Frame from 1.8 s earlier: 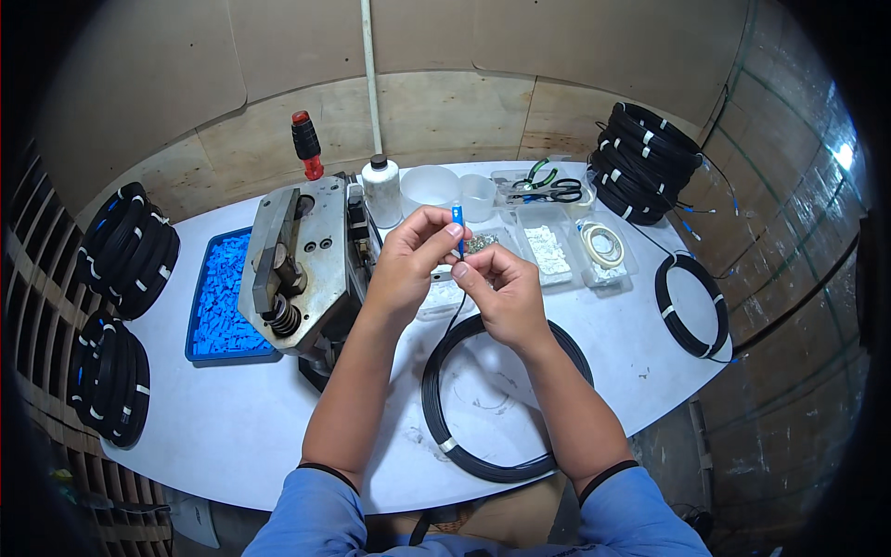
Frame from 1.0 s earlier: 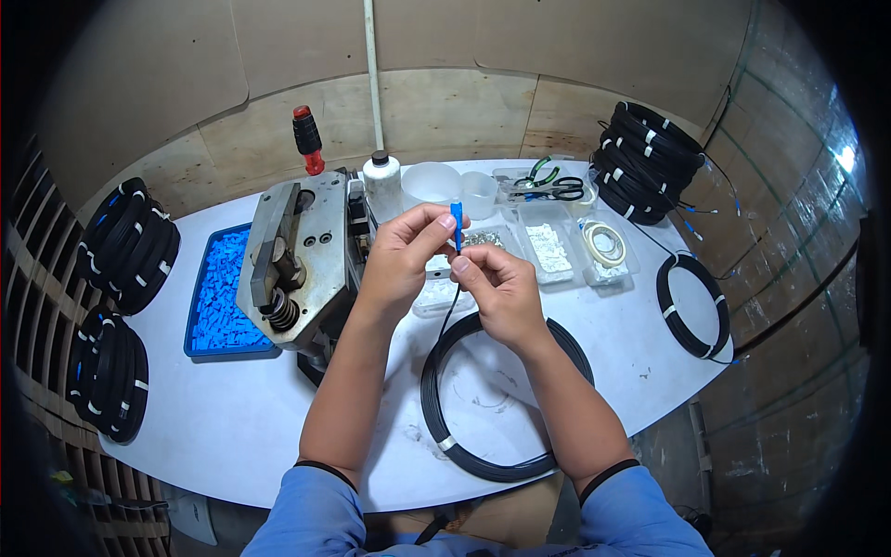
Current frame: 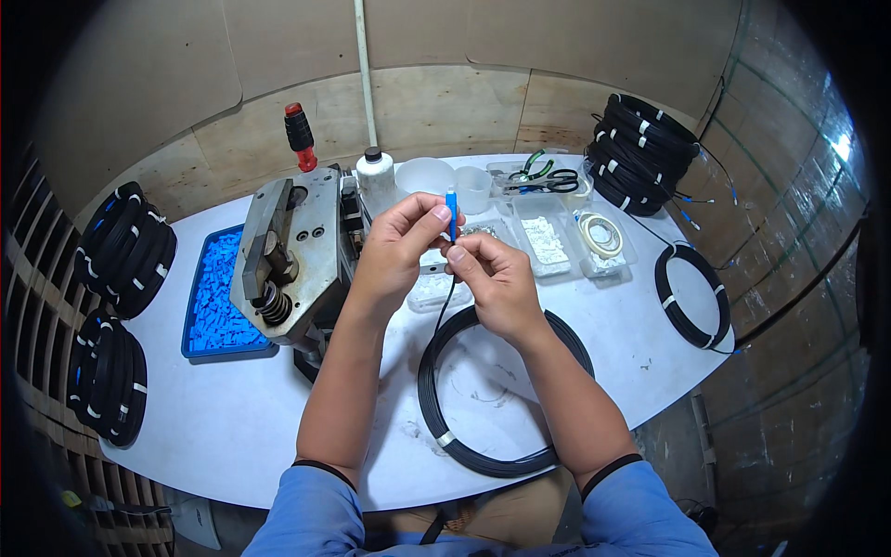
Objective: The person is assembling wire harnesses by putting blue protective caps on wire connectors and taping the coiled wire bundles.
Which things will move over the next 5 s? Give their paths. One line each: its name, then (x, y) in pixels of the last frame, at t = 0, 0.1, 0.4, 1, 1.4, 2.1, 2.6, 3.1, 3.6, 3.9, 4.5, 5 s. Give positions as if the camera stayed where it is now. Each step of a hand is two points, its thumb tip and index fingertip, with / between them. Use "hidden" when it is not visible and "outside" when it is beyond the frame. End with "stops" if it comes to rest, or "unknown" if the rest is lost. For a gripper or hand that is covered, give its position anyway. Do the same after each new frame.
black cable coil with blue connectors: (505, 390) (504, 392) (505, 392) (501, 393) (503, 379) (509, 371) (505, 370) (513, 332) (515, 339) (524, 336) (523, 338) (528, 345)
left hand: (442, 208)/(455, 215) (439, 207)/(451, 215) (447, 211)/(457, 214) (456, 280)/(447, 252) (461, 330)/(448, 311) (435, 354)/(432, 327) (434, 351)/(429, 337) (455, 285)/(459, 245) (497, 274)/(528, 238) (513, 274)/(545, 240) (514, 281)/(515, 257) (526, 311)/(527, 272)
right hand: (450, 253)/(444, 256) (449, 254)/(443, 256) (451, 250)/(447, 255) (491, 258)/(495, 263) (536, 286)/(547, 284) (518, 308)/(530, 305) (559, 330)/(565, 312) (585, 313)/(602, 295) (617, 334)/(639, 303) (606, 335)/(612, 335) (584, 302)/(588, 265) (579, 307)/(580, 284)

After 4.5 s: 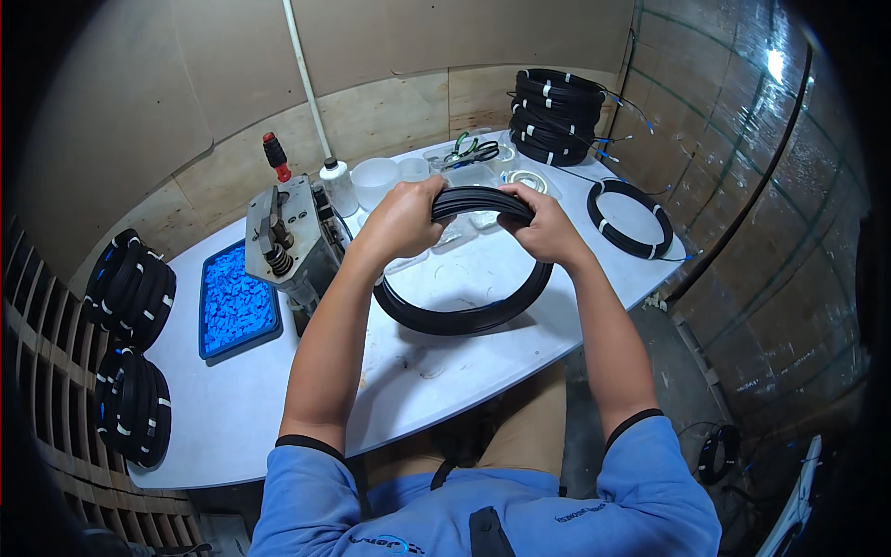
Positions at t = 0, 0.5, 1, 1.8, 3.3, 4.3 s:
left hand: (443, 217)/(440, 202) (455, 234)/(451, 210) (461, 231)/(456, 184) (436, 244)/(430, 196) (461, 221)/(450, 210) (469, 227)/(458, 206)
right hand: (503, 223)/(498, 196) (499, 226)/(495, 210) (500, 222)/(492, 201) (497, 228)/(473, 191) (493, 202)/(478, 189) (487, 217)/(480, 190)

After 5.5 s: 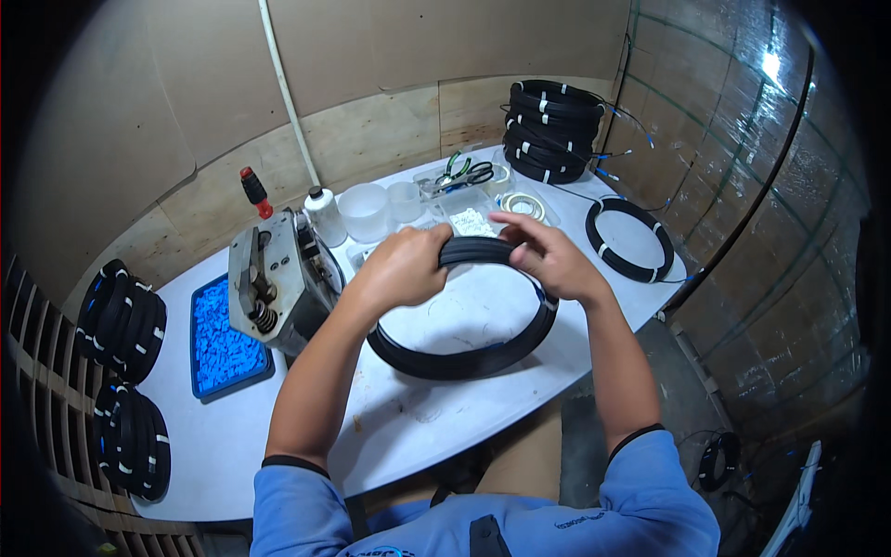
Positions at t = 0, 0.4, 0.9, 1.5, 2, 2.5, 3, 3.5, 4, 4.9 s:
black cable coil with blue connectors: (462, 306) (479, 313) (482, 310) (474, 317) stops
white masking tape roll: (523, 207) (529, 209) (510, 199) (504, 213) (467, 215) (462, 216) (457, 217) (476, 212) stops
left hand: (444, 265)/(443, 252) (448, 295)/(445, 277) (468, 297)/(480, 235) (478, 286)/(477, 203) (471, 282)/(468, 245) (469, 283)/(467, 244) (466, 279)/(459, 242) (469, 279)/(463, 239) (472, 274)/(465, 238) (467, 275)/(470, 232)
right hand: (516, 246)/(503, 217) (541, 227)/(536, 219) (526, 217)/(523, 209) (510, 188)/(502, 166) (482, 199)/(471, 179) (481, 207)/(472, 185) (472, 218)/(466, 189) (486, 196)/(482, 171) (496, 190)/(489, 171) (499, 210)/(489, 202)

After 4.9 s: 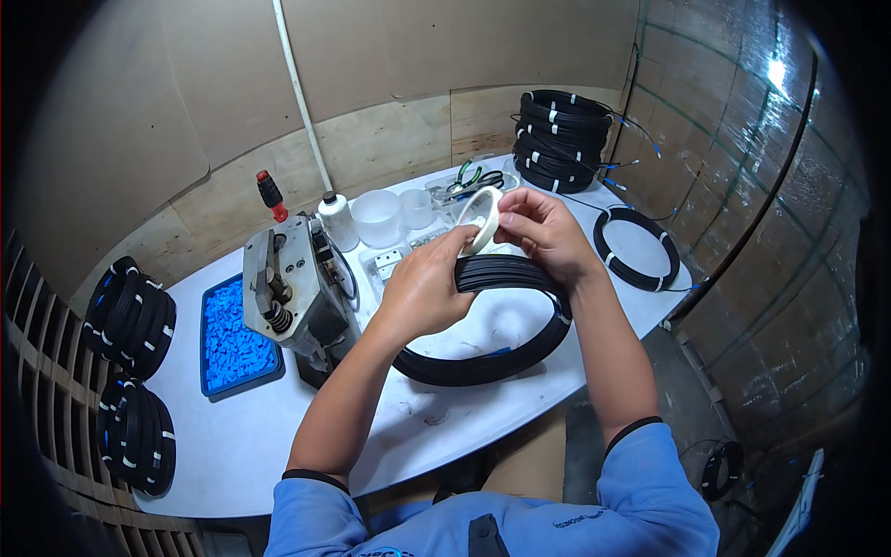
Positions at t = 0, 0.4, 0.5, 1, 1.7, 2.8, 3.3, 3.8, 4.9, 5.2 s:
white masking tape roll: (476, 221) (463, 222) (464, 221) (463, 221) (463, 221) (496, 200) (549, 251) (531, 239) (510, 292) (508, 311)
right hand: (502, 219)/(492, 211) (487, 227)/(482, 208) (488, 230)/(482, 210) (485, 232)/(484, 221) (490, 225)/(492, 217) (520, 195)/(519, 171) (529, 188)/(520, 172) (493, 218)/(486, 210) (491, 248)/(493, 235) (504, 268)/(510, 257)

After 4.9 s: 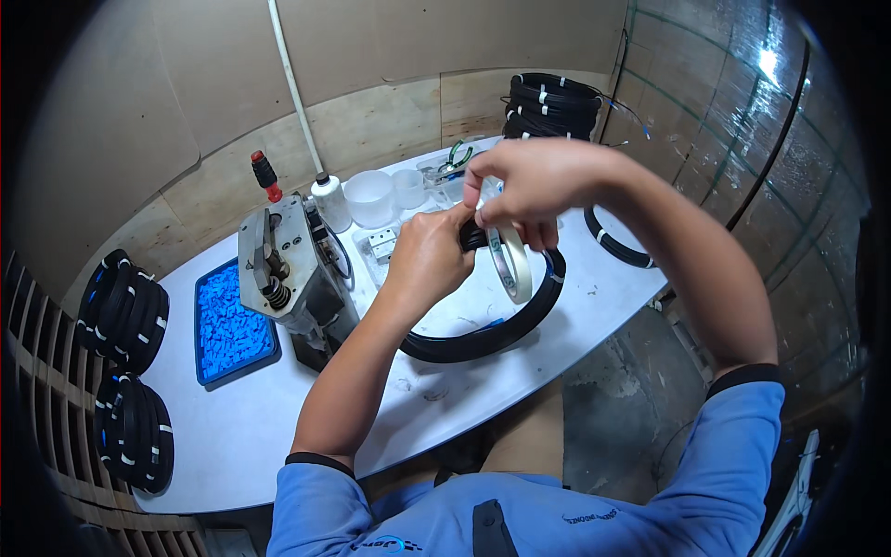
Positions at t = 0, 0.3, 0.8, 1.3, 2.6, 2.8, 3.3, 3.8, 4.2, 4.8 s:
white masking tape roll: (508, 259) (507, 277) (503, 286) (490, 309) (475, 287) (477, 285) (481, 274) (473, 211) (474, 202) (473, 189)
left hand: (465, 246)/(472, 225) (465, 245)/(468, 221) (468, 249)/(470, 223) (463, 254)/(465, 225) (477, 263)/(460, 232) (474, 258)/(456, 231) (450, 257)/(448, 233) (459, 260)/(452, 235) (463, 251)/(454, 234) (460, 251)/(455, 239)
right hand: (489, 216)/(490, 204) (502, 235)/(507, 225) (497, 248)/(509, 240) (480, 275)/(475, 269) (474, 263)/(467, 258) (474, 262)/(467, 256) (512, 222)/(509, 212) (466, 220)/(460, 209) (467, 201)/(477, 194) (466, 183)/(496, 174)

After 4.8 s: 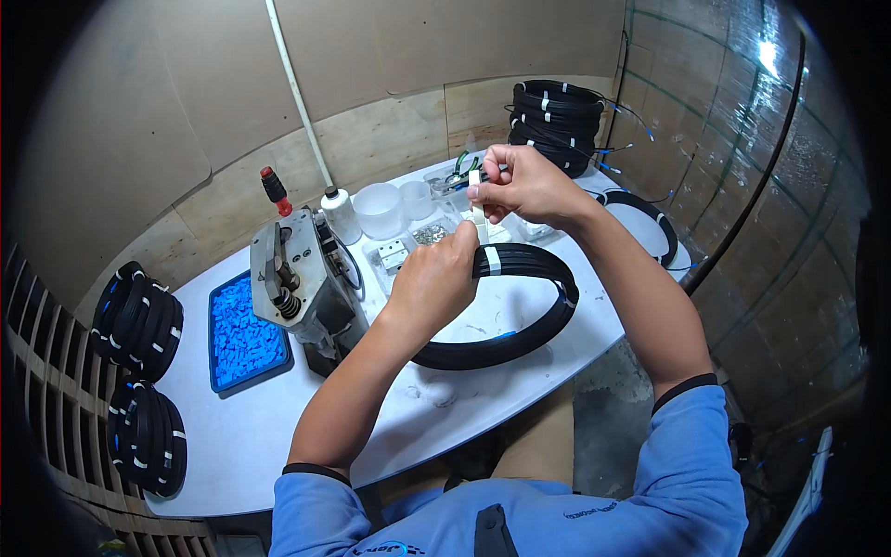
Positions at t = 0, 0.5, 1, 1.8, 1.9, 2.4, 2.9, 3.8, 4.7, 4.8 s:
white masking tape roll: (476, 199) (478, 212) (487, 177) (498, 309) (494, 308) (491, 321) (493, 311) (520, 294) (531, 200) (522, 201)
left hand: (466, 259)/(460, 248) (470, 262)/(465, 251) (464, 255)/(457, 245) (467, 257)/(463, 239) (464, 259)/(459, 239) (467, 261)/(466, 238) (473, 263)/(467, 247) (491, 260)/(462, 245) (461, 276)/(463, 255) (459, 274)/(463, 252)
right hand: (470, 193)/(498, 183) (471, 198)/(497, 191) (485, 182)/(517, 173) (523, 258)/(494, 286) (499, 263)/(490, 287) (497, 270)/(494, 284) (490, 266)/(489, 287) (508, 302)/(518, 282) (529, 207)/(531, 198) (528, 203)/(528, 197)

